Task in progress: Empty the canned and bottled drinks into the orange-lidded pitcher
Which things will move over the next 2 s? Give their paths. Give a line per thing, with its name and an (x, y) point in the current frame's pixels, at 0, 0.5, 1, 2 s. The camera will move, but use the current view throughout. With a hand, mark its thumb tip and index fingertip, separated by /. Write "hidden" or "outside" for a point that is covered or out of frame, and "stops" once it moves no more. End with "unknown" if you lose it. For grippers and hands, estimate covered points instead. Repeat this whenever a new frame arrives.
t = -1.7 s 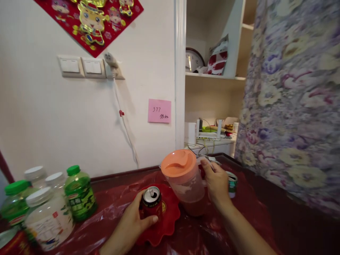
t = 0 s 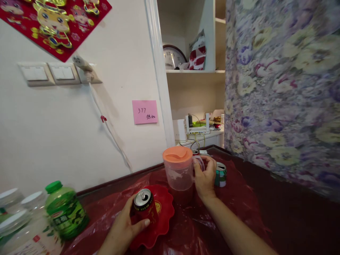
left hand: (150, 216)/(143, 193) (109, 185)/(115, 180) (97, 187)/(102, 187) (94, 190)/(97, 188)
right hand: (196, 158)/(200, 157) (189, 155)/(191, 150) (140, 230)/(148, 187) (142, 220)/(149, 181)

